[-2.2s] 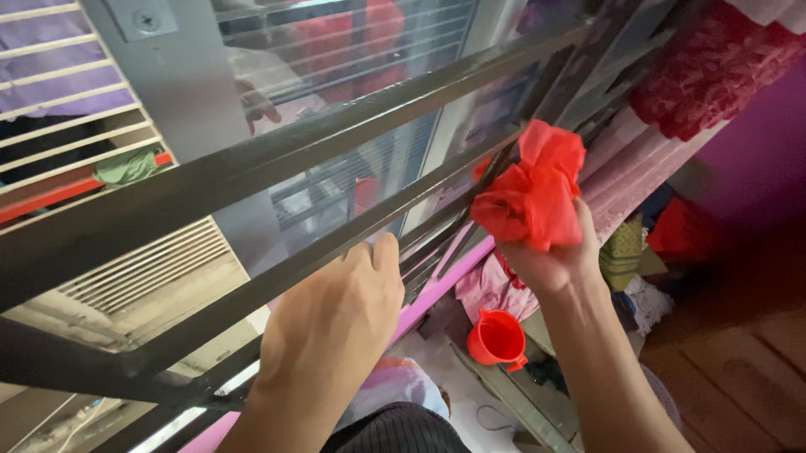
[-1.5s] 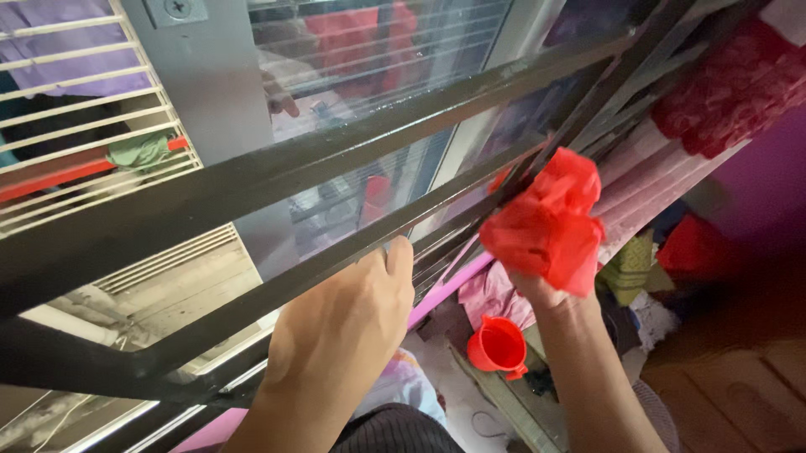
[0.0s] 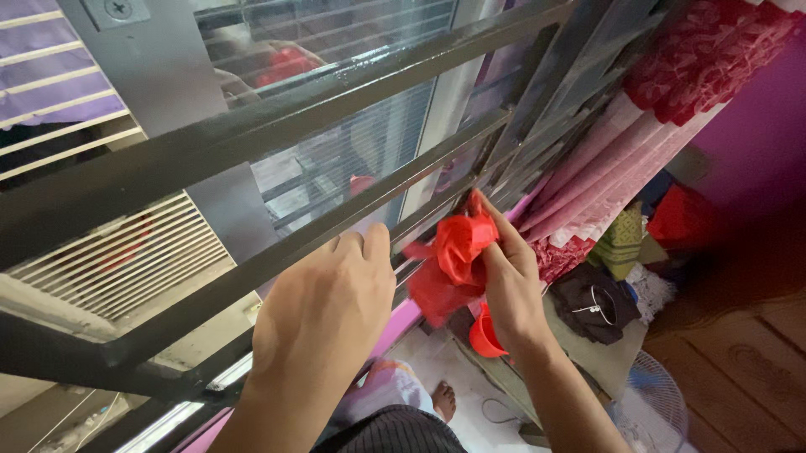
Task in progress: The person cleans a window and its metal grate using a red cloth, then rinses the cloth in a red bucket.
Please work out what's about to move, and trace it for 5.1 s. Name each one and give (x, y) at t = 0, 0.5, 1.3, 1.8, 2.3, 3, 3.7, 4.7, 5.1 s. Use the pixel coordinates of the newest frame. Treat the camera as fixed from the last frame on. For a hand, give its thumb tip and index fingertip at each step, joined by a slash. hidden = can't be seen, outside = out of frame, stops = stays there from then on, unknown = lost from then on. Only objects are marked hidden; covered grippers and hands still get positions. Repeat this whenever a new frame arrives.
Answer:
red cloth: (453, 262) (477, 243) (484, 226) (457, 263) (485, 234) (451, 267) (485, 254) (353, 405) (433, 269)
right hand: (483, 233)/(477, 196) (497, 225)/(476, 196) (494, 198)/(458, 187) (472, 240)/(463, 205) (498, 216)/(476, 181) (475, 287)/(441, 246) (512, 234)/(513, 191) (356, 357)/(339, 325) (449, 272)/(420, 232)

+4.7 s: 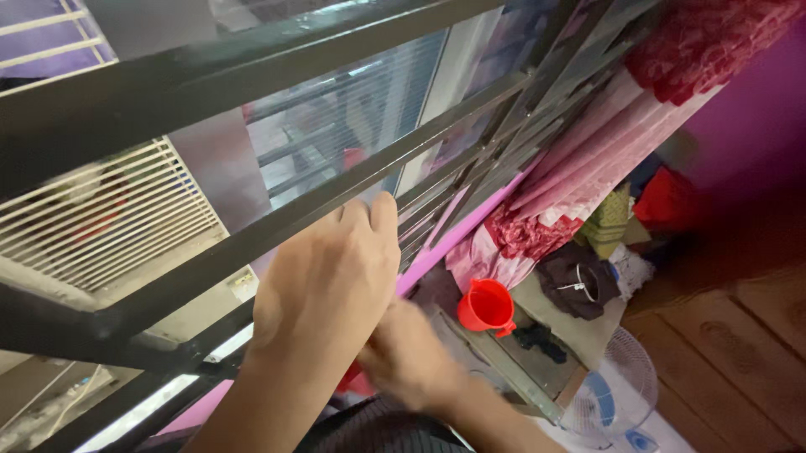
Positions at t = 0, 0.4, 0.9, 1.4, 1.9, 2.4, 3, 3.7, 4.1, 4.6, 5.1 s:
red cloth: (355, 377) (436, 242) (372, 340) (414, 251) (391, 250) (408, 257) (401, 269) (508, 249) (479, 233) (531, 197) (508, 208)
left hand: (363, 241)/(367, 231) (363, 237)/(364, 235) (369, 241)/(369, 232) (375, 233)/(370, 237) (386, 237)/(373, 236) (378, 231)/(373, 231) (374, 234)/(371, 229) (382, 234)/(349, 228) (381, 225)/(357, 225) (377, 228)/(353, 228) (380, 232)/(357, 224)
right hand: (357, 330)/(340, 297) (452, 246)/(425, 203) (365, 320)/(353, 290) (419, 266)/(407, 216) (362, 318)/(351, 282) (398, 289)/(386, 234) (398, 291)/(388, 234) (522, 247)/(502, 203) (498, 224)/(482, 181) (546, 170)/(530, 169) (525, 190)/(499, 183)

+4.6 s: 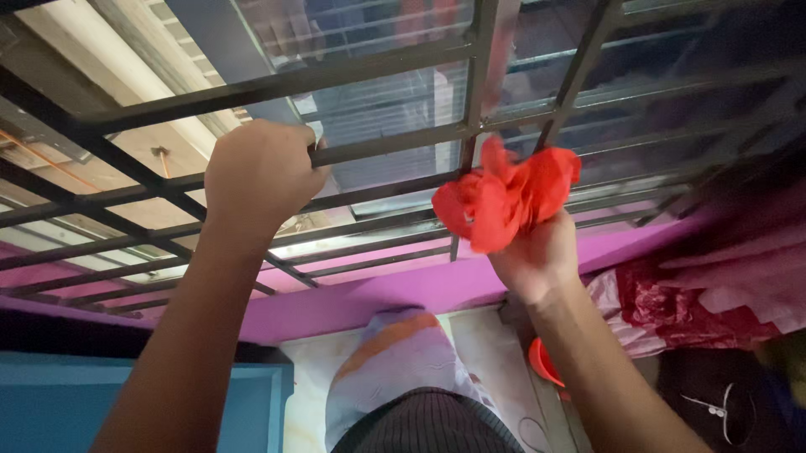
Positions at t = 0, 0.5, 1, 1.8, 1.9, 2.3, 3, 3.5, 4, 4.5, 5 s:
red cloth: (504, 195) (494, 205) (513, 162) (503, 199) (505, 216) (464, 274) (385, 250) (329, 253) (376, 254) (254, 272) (413, 263)
left hand: (321, 162)/(306, 156) (322, 166)/(312, 155) (320, 164)/(299, 159) (320, 169)/(294, 163) (319, 168)/(294, 162) (315, 171)/(297, 117) (279, 318)/(272, 286) (255, 290)/(258, 261) (248, 326)/(252, 328) (205, 314)/(198, 329) (208, 312)/(200, 326)
right hand: (539, 172)/(510, 161) (522, 192)/(493, 174) (555, 158)/(563, 99) (551, 188)/(544, 145) (537, 208)/(530, 172) (495, 250)/(481, 229) (393, 256)/(391, 204) (347, 278)/(321, 221) (386, 261)/(387, 202) (263, 299)/(244, 235) (426, 259)/(428, 217)

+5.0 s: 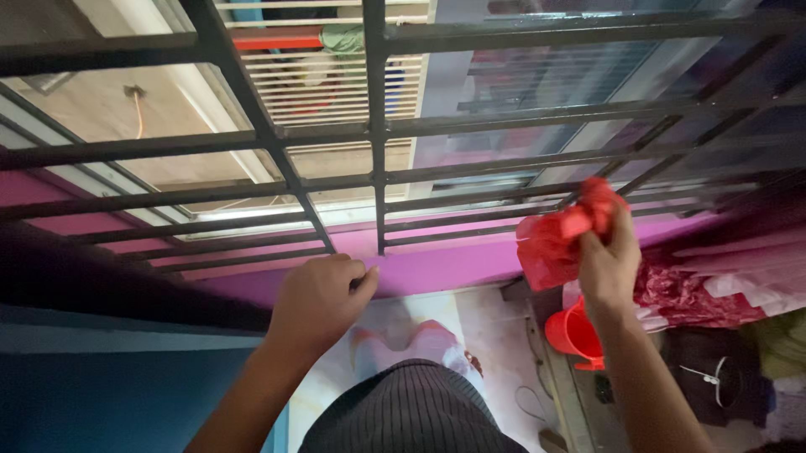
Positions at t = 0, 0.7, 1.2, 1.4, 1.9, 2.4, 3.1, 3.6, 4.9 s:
red cloth: (564, 235) (415, 240) (406, 253) (408, 245) (419, 243) (534, 240) (505, 254) (423, 240) (523, 251)
left hand: (375, 274)/(356, 289) (397, 284)/(384, 280) (383, 271)/(368, 277) (401, 273)/(379, 282) (417, 272)/(395, 281) (411, 279)/(390, 288) (409, 275)/(389, 282) (406, 285)/(384, 295) (392, 292)/(374, 302)
right hand: (585, 232)/(589, 190) (431, 226)/(399, 219) (418, 256)/(411, 218) (399, 267)/(395, 222) (402, 271)/(390, 225) (535, 247)/(542, 197) (531, 241)/(525, 230) (444, 224)/(421, 216) (522, 257)/(525, 218)

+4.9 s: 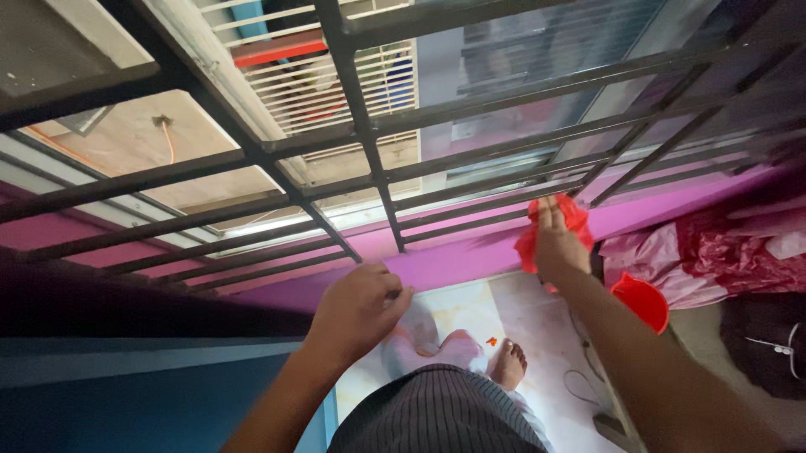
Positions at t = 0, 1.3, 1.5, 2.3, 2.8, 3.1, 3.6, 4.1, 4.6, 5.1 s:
red cloth: (552, 233) (541, 215) (483, 229) (573, 232) (539, 235) (575, 211) (617, 232) (725, 166) (768, 129) (782, 128)
left hand: (409, 291)/(392, 303) (430, 299)/(412, 307) (423, 303)/(404, 311) (428, 310)/(409, 319) (456, 302)/(434, 310) (475, 305)/(451, 313) (530, 281)/(506, 286) (561, 285)/(527, 296) (633, 230)/(598, 239) (661, 141)/(662, 110)
right hand: (551, 239)/(550, 197) (565, 204)/(543, 192) (502, 216)/(472, 213) (600, 219)/(587, 202) (561, 228)/(563, 198) (607, 191)/(612, 156) (651, 215)/(645, 177) (747, 177)/(748, 117) (775, 140)/(800, 70) (773, 149)/(801, 78)

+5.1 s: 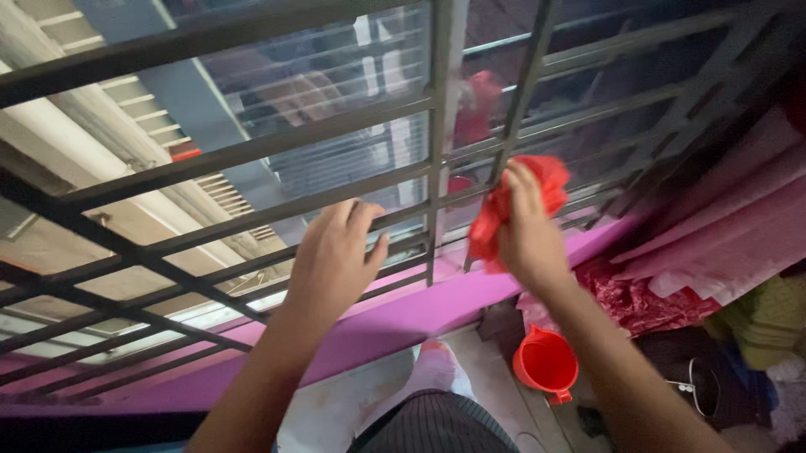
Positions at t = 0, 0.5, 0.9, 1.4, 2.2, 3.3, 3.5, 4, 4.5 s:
red cloth: (514, 209) (554, 195) (550, 193) (552, 191) (549, 192) (533, 187) (531, 185) (528, 186) (541, 182)
left hand: (387, 237)/(377, 214) (405, 227)/(380, 228) (400, 226)/(381, 212) (399, 226)/(381, 216) (394, 229)/(376, 220) (390, 222)/(374, 217) stops
right hand: (516, 225)/(511, 173) (548, 211)/(545, 160) (543, 208)/(546, 160) (544, 207)/(545, 159) (543, 208)/(545, 158) (529, 200)/(537, 153) (525, 196)/(532, 152) (518, 192)/(531, 155) (534, 196)/(531, 157)

